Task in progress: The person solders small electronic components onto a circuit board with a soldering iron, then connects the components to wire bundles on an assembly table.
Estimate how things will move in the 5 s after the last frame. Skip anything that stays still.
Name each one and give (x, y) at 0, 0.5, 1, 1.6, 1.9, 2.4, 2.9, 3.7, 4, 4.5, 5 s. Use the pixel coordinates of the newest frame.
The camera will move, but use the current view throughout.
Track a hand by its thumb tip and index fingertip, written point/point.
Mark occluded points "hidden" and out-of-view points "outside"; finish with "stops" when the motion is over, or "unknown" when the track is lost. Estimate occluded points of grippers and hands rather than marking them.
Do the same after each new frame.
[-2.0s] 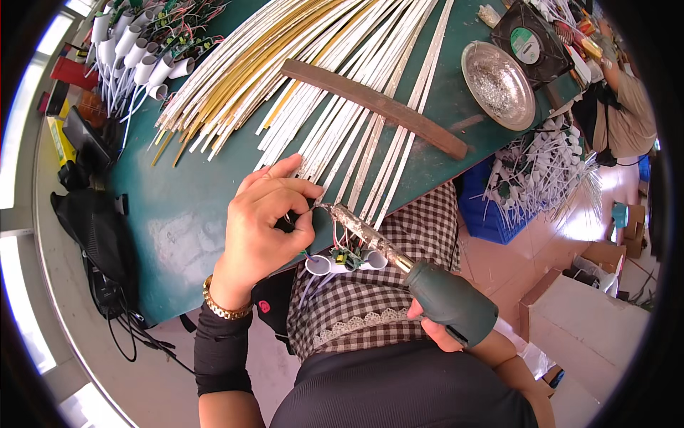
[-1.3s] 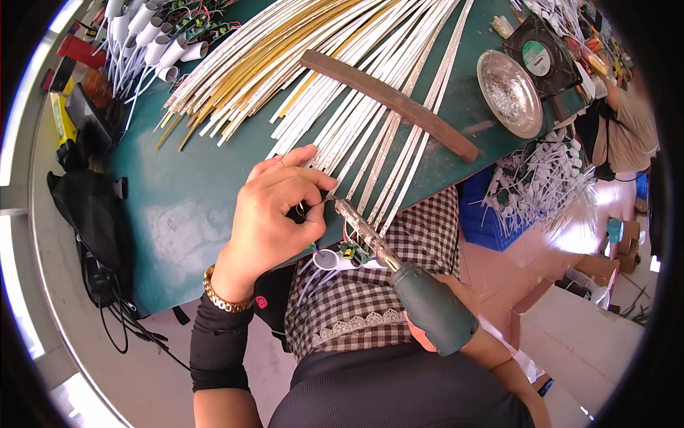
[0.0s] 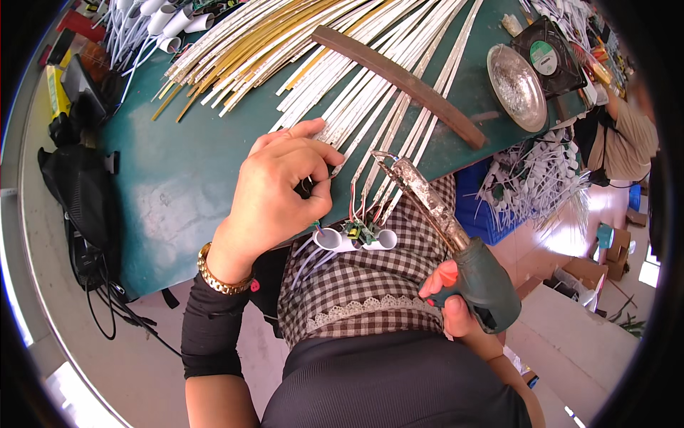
green soldering gun: (473, 262) (468, 258) (442, 261) (434, 265) (442, 273) (453, 271) (461, 264) (472, 254) (473, 245) (443, 249) (427, 250)
right hand: (443, 307)/(437, 268) (434, 298)/(434, 268) (420, 299)/(419, 268) (416, 293)/(415, 285) (424, 301)/(420, 289) (437, 307)/(429, 277) (432, 303)/(426, 269) (440, 294)/(436, 261) (448, 287)/(441, 253) (422, 290)/(419, 253) (412, 285)/(414, 250)

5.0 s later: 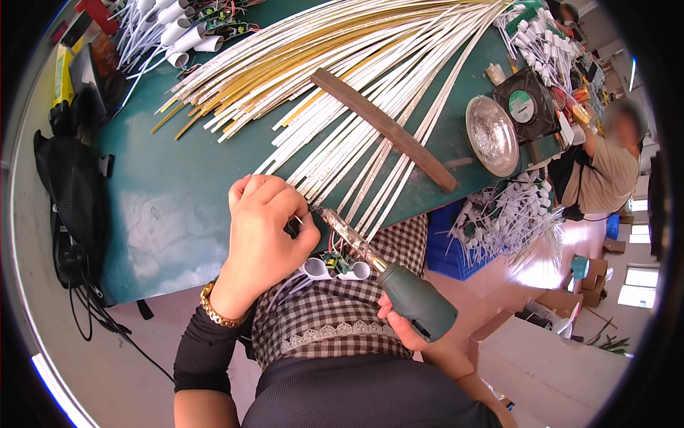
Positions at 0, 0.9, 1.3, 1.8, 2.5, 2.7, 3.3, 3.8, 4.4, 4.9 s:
green soldering gun: (399, 281) (421, 279) (425, 274) (451, 272) (452, 262) (454, 259) stops
wired circuit board with white end cap: (293, 227) (296, 224) (295, 225) (296, 223) (294, 222) (295, 222) (296, 225) (290, 231) (295, 251) (302, 255)
right hand: (384, 313)/(386, 281) (399, 315)/(392, 296) (404, 313)/(397, 281) (421, 320)/(416, 281) (416, 303)/(419, 271) (420, 296)/(423, 267) (426, 296)/(428, 266) stops

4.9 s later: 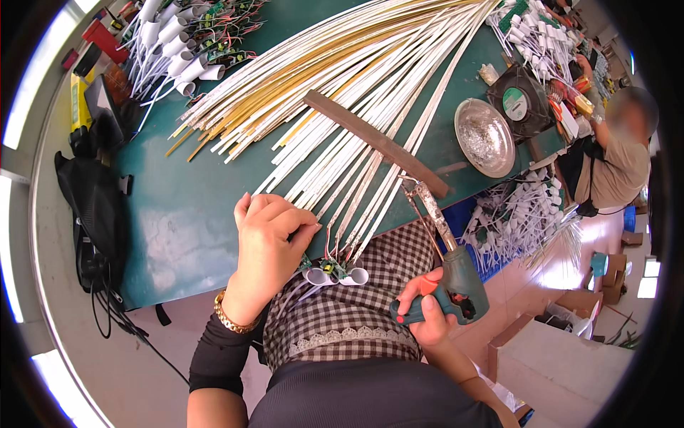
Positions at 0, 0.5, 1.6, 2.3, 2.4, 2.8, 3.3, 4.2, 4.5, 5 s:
green soldering gun: (456, 264) (455, 266) (417, 280) (408, 274) (402, 273) (399, 271) (398, 277) (420, 276) (424, 273) (428, 268)
right hand: (425, 298)/(428, 270) (424, 300)/(426, 275) (392, 309)/(393, 291) (396, 314)/(391, 290) (392, 313)/(388, 291) (394, 308)/(391, 287) (390, 310)/(389, 296) (398, 310)/(397, 287) (404, 305)/(400, 286) (408, 301)/(406, 279)

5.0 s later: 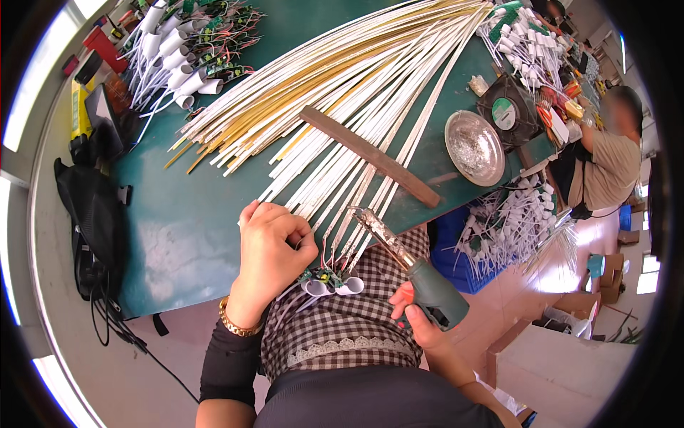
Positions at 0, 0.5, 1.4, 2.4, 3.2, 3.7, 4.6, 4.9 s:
green soldering gun: (422, 276) (422, 276) (446, 274) (413, 272) (399, 254) (377, 261) (408, 259) (412, 267)
wired circuit board with white end cap: hidden hidden hidden (214, 77) (335, 296) (338, 288) (332, 286) (332, 285)
left hand: (301, 235)/(301, 239) (305, 243)/(309, 240) (231, 147)/(235, 135) (227, 82)/(215, 69) (354, 273)/(364, 279) (355, 275)/(351, 279) (351, 284)/(353, 282) (353, 290)/(354, 285)
right hand: (404, 309)/(400, 287) (405, 309)/(401, 292) (422, 304)/(424, 279) (396, 300)/(398, 282) (353, 298)/(369, 271) (354, 290)/(369, 270) (366, 290)/(374, 277) (363, 288)/(366, 282)

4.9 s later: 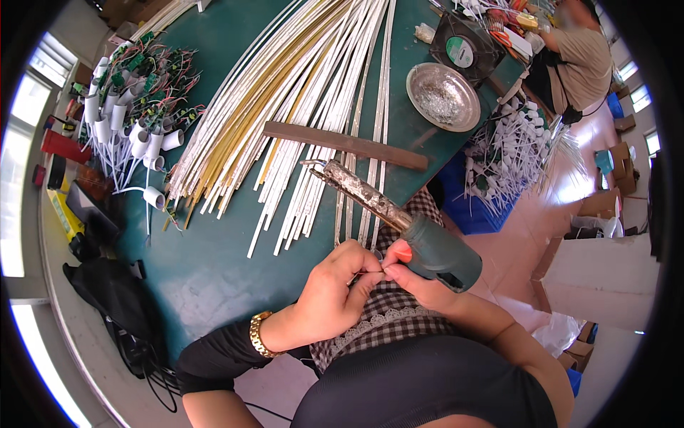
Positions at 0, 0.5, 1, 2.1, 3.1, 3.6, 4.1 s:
green soldering gun: (423, 235) (432, 207) (431, 242) (439, 261) (426, 275) (434, 274) (437, 272)
wired circuit board with white end cap: (354, 280) (294, 270) (298, 265) stops
left hand: (375, 278)/(373, 273) (300, 252)/(298, 249) stops
right hand: (384, 272)/(385, 265) (409, 257)/(407, 230) (408, 286)/(401, 266) (423, 301)/(412, 279) (417, 309)/(414, 295) (420, 309)/(415, 295) (422, 313)/(415, 289)

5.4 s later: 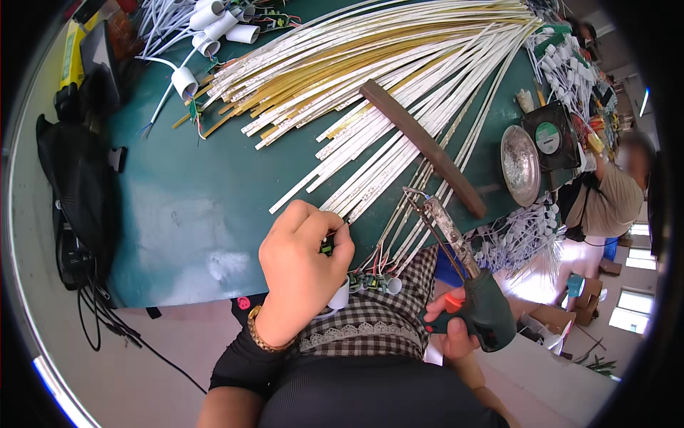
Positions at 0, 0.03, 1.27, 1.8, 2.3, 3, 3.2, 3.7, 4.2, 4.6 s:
green soldering gun: (481, 290) (481, 290) (440, 303) (427, 305) (438, 309) hidden hidden (504, 266) (476, 274) (467, 278)
wired circuit board with white end cap: (327, 246) (326, 246) (329, 257) (331, 259) (333, 260) (329, 260) (328, 253) (319, 244) (310, 261) (326, 262)
left hand: (334, 230)/(334, 229) (334, 229)/(334, 229) (332, 245)/(335, 242) (334, 247)/(338, 243) (333, 248)/(338, 245) (335, 247)/(337, 246) (335, 239)/(334, 240) (325, 236)/(321, 236) (306, 247)/(311, 240) (322, 233)/(318, 231)
right hand: (451, 324)/(448, 290) (451, 325)/(447, 291) (418, 335)/(416, 318) (419, 329)/(415, 319) (423, 330)/(426, 311) unknown

